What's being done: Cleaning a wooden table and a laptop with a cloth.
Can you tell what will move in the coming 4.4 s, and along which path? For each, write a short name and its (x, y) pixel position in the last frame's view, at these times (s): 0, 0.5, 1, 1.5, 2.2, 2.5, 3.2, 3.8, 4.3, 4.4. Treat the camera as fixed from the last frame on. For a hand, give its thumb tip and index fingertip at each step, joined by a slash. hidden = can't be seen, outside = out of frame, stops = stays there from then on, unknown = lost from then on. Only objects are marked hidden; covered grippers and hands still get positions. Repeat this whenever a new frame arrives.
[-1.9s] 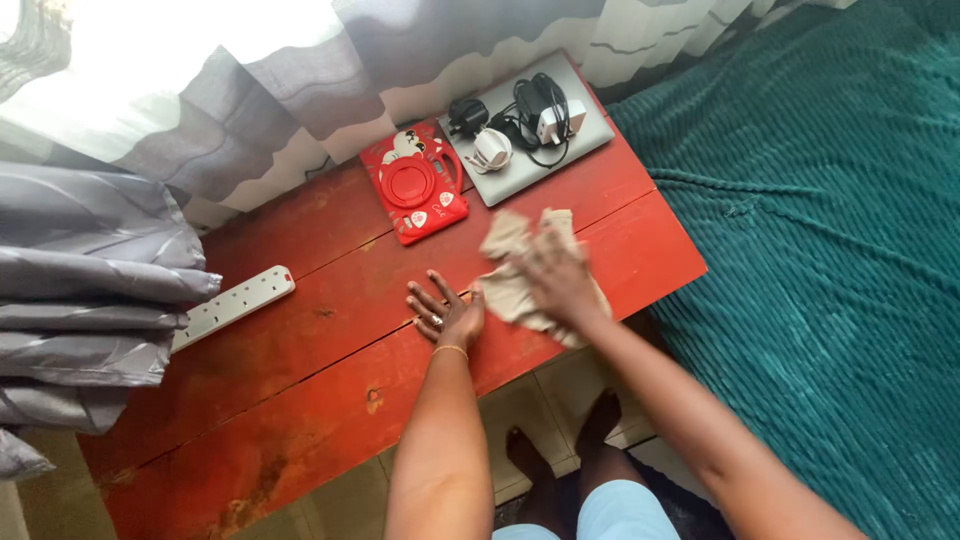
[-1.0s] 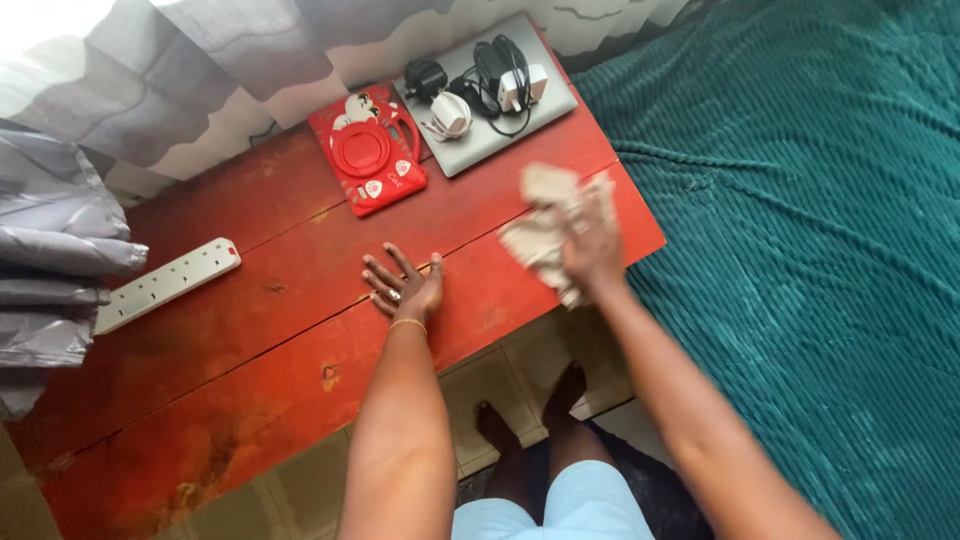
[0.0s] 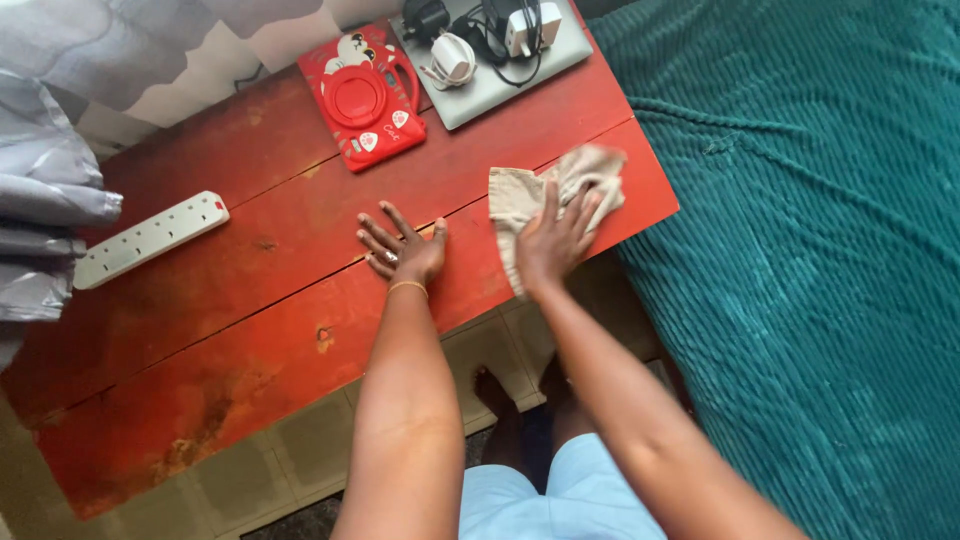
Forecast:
beige cloth: (549, 210) (484, 206) (480, 202) (478, 196) (481, 208) (483, 206) (474, 197) (417, 251) (502, 208) (502, 207)
left hand: (444, 219)/(379, 204) (440, 223)/(377, 204) (313, 316)/(254, 347) (306, 326)/(254, 354) (310, 327)/(260, 352) (308, 328)/(260, 351) (313, 327)/(264, 350) stops
right hand: (538, 213)/(553, 180) (467, 244)/(463, 201) (465, 242)/(460, 200) (468, 238)/(463, 198) (470, 241)/(464, 205) (472, 244)/(467, 205) (442, 215)/(456, 173) (424, 274)/(409, 234) (489, 222)/(503, 182) (489, 223)/(502, 184)

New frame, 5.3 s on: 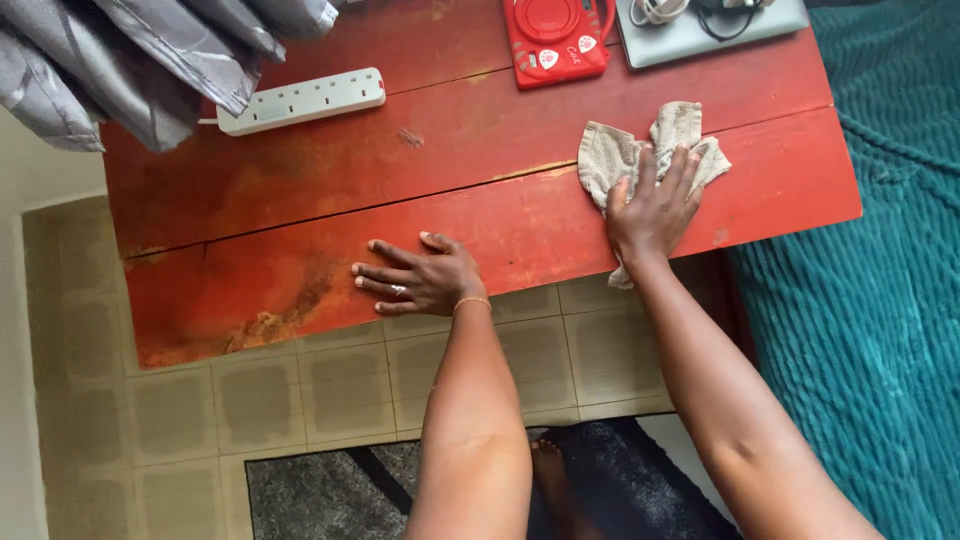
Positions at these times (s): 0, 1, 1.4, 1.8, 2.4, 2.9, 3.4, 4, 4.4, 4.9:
beige cloth: (650, 165) (570, 213) (526, 245) (497, 249) (571, 273) (521, 261) (558, 264) (588, 275) (510, 301) (589, 278)
left hand: (423, 234)/(368, 243) (482, 224)/(430, 210) (513, 261)/(503, 232) (486, 286)/(464, 262) (455, 329)/(454, 290) (475, 313)/(469, 274) (493, 314)/(476, 274) (485, 325)/(480, 278) (483, 325)/(481, 295) (486, 330)/(479, 302)
right hand: (624, 181)/(648, 148) (547, 235)/(556, 211) (529, 261)/(531, 239) (510, 268)/(494, 262) (570, 297)/(574, 270) (521, 296)/(497, 271) (557, 285)/(537, 270) (585, 282)/(578, 269) (518, 310)/(519, 292) (588, 296)/(581, 272)

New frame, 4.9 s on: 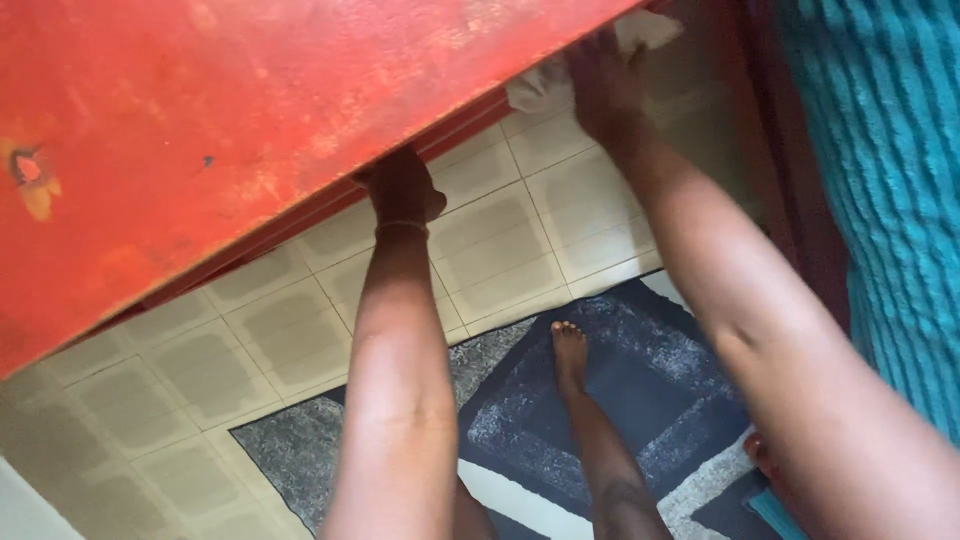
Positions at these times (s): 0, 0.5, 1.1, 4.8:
beige cloth: (585, 63) (491, 122) (584, 57) (45, 400)
left hand: (424, 199)/(405, 156) (444, 195)/(417, 146) (426, 197)/(399, 136) unknown
right hand: (587, 99)/(570, 54) (441, 179)/(426, 129) (630, 94)/(622, 8) (73, 417)/(67, 416)

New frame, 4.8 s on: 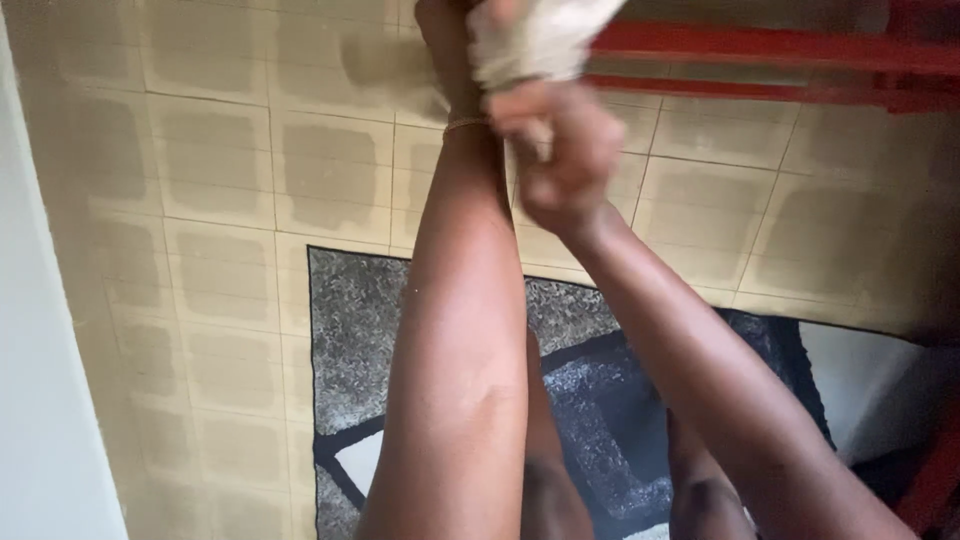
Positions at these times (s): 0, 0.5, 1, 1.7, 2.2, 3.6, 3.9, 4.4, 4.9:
beige cloth: (537, 37) (539, 4) (558, 21) (515, 15) (560, 41) outside outside (909, 6) outside
right hand: (534, 77)/(539, 71) (530, 44)/(515, 11) (543, 36)/outside (518, 19)/outside (560, 63)/(580, 46) (646, 37)/(653, 28) (514, 7)/outside (880, 37)/outside (786, 26)/outside

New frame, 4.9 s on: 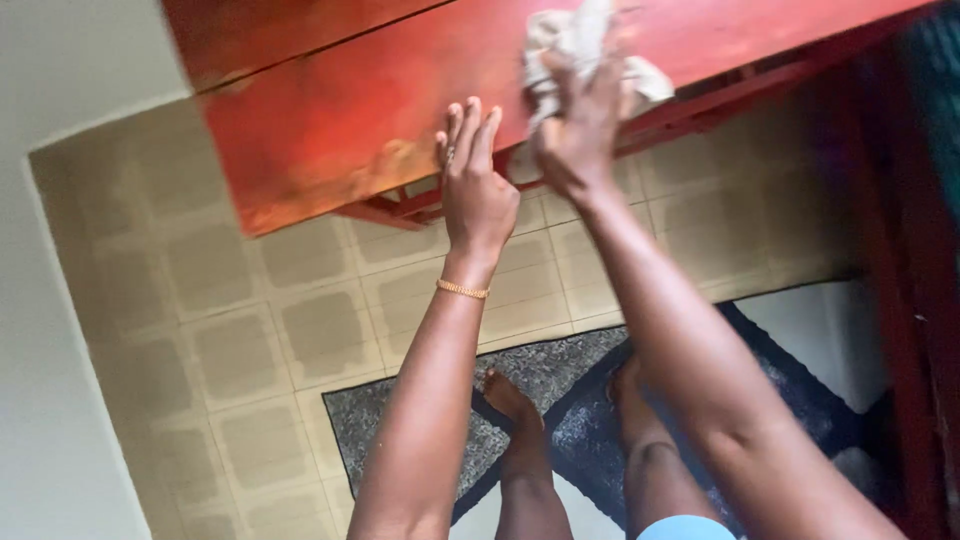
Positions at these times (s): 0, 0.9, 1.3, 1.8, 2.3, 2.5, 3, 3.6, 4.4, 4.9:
beige cloth: (585, 63) (815, 92) (820, 104) (832, 89) (843, 69) (829, 69) (679, 70) (814, 36) (808, 27) (674, 70)
left hand: (480, 169)/(491, 112) (670, 60)/(624, 12) (663, 87)/(637, 12) (667, 99)/(645, 32) (668, 100)/(645, 32) (670, 101)/(647, 33) (668, 120)/(636, 53) (660, 109)/(633, 44) (655, 115)/(627, 51) (649, 128)/(622, 66)
right hand: (552, 96)/(553, 47) (798, 101)/(841, 43) (821, 70)/(876, 21) (857, 45)/outside (860, 6)/outside (867, 4)/outside (667, 72)/(652, 28) (807, 14)/outside outside (675, 75)/(650, 38)

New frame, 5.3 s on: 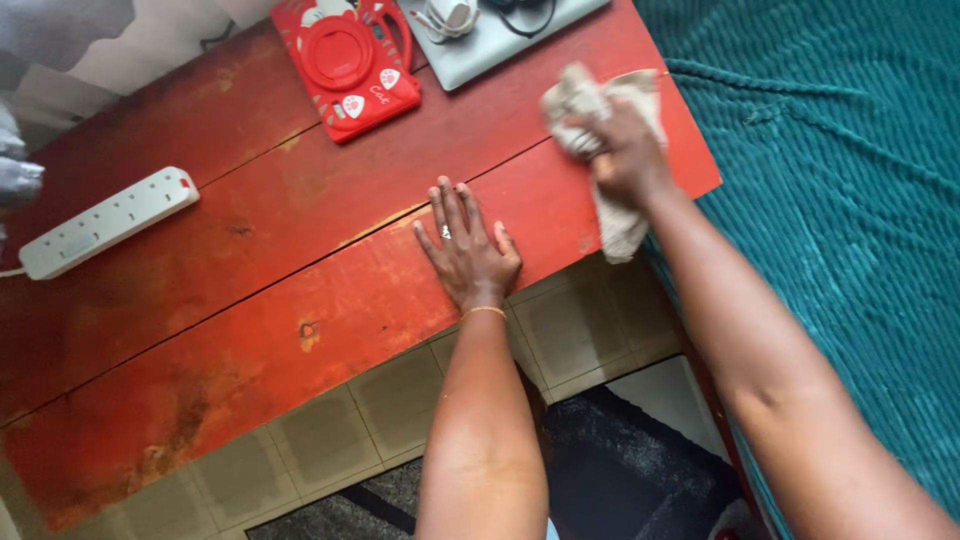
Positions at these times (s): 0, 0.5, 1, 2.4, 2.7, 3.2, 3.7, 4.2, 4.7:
beige cloth: (610, 143) (559, 135) (523, 137) (543, 131) (529, 115) (509, 60) stops
tablet in red cartoon case: (341, 57) (341, 57) (341, 57) (341, 57) (341, 57) (379, 38) (354, 74) (333, 180) (328, 251)
left hand: (498, 227)/(457, 184) (500, 228)/(459, 185) (503, 226)/(462, 181) (462, 196)/(430, 154) (436, 175)/(414, 155) (368, 91)/(329, 64) (334, 118)/(336, 108) (336, 223)/(332, 220) (336, 291)/(337, 289)
right hand: (599, 155)/(563, 125) (541, 140)/(522, 92) (519, 167)/(480, 142) (470, 158)/(454, 128) (459, 129)/(458, 102) (412, 68)/(412, 13) (376, 55)/(389, 17) (337, 157)/(322, 122) (342, 233)/(318, 209)

